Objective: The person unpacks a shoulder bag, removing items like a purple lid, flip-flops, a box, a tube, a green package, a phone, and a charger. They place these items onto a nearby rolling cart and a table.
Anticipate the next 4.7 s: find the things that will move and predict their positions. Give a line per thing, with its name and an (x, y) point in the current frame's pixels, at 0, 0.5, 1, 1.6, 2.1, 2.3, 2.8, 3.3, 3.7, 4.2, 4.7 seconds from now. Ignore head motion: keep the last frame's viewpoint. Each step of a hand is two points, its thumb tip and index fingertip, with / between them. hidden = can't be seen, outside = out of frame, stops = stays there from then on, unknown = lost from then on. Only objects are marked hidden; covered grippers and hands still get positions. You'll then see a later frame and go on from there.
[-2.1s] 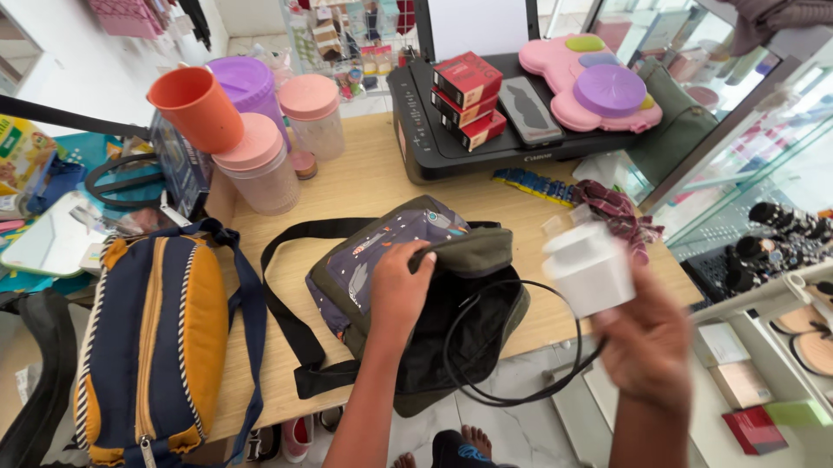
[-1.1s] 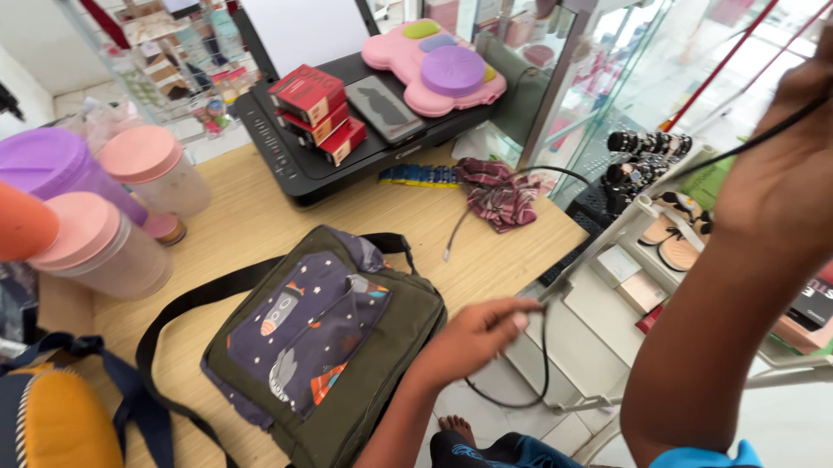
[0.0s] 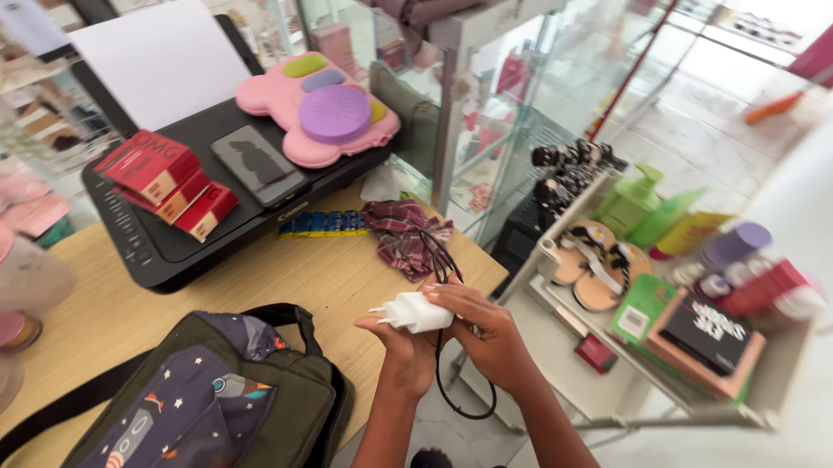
white charger with black cable: (419, 312) (365, 271) (383, 231) (393, 234) (414, 224) (414, 224) (412, 232) stops
olive and purple space-print shoulder bag: (202, 409) (202, 409) (202, 409) (202, 409) (202, 409) (202, 409) (212, 443) (210, 434) (196, 436) (173, 437) (138, 404)
left hand: (358, 317)/(432, 282) (305, 275)/(365, 232) (382, 219)/(349, 200) (376, 215)/(341, 219) (340, 236)/(327, 236) (315, 238)/(307, 237) (206, 361)/(187, 360) outside outside outside outside
right hand: (450, 325)/(428, 295) (384, 263)/(363, 243) (383, 241)/(376, 214) (389, 238)/(389, 229) (411, 217)/(422, 212) (409, 212)/(434, 188) (339, 242)/(336, 221) outside outside (137, 467)/outside (119, 465)/(69, 428)

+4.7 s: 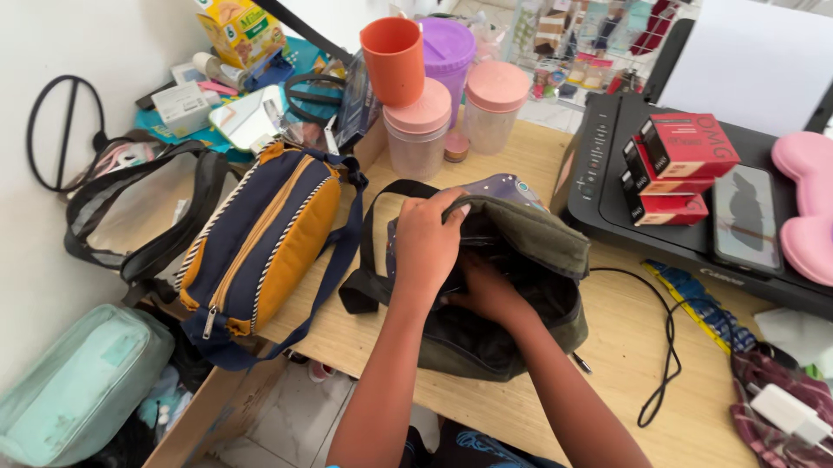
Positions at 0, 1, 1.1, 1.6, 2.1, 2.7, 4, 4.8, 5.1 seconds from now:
olive and purple space-print shoulder bag: (484, 277) (489, 281) (491, 283) (514, 321) (594, 336) (594, 336) hidden hidden hidden
small blue box: hidden (455, 297) (472, 315) (633, 411) outside outside outside outside hidden
left hand: (465, 208)/(461, 188) (460, 228)/(459, 211) (464, 235)/(463, 220) (565, 355)/(576, 330) outside outside outside outside outside
right hand: (448, 299)/(452, 249) (462, 301)/(469, 272) (483, 320)/(489, 276) (664, 441)/(669, 395) outside outside outside outside outside

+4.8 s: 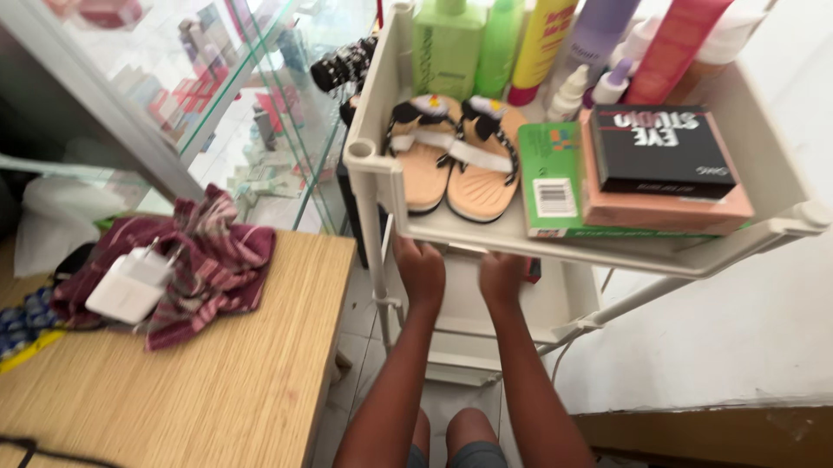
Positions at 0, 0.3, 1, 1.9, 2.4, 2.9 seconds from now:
small blue box: (462, 250) hidden hidden (431, 238) hidden hidden
small flat dark red box: (534, 269) (511, 264) (481, 259) (482, 243) hidden hidden
left hand: (422, 244)/(404, 223) (497, 276)/(493, 260) (468, 274)/(467, 258) (471, 262)/(478, 242) (468, 246)/(476, 240) (480, 248)/(486, 254)
right hand: (490, 249)/(496, 245) (520, 266)/(532, 269) (496, 259)/(512, 261) (489, 252)/(500, 241) (489, 250)/(494, 258) (493, 252)/(491, 259)

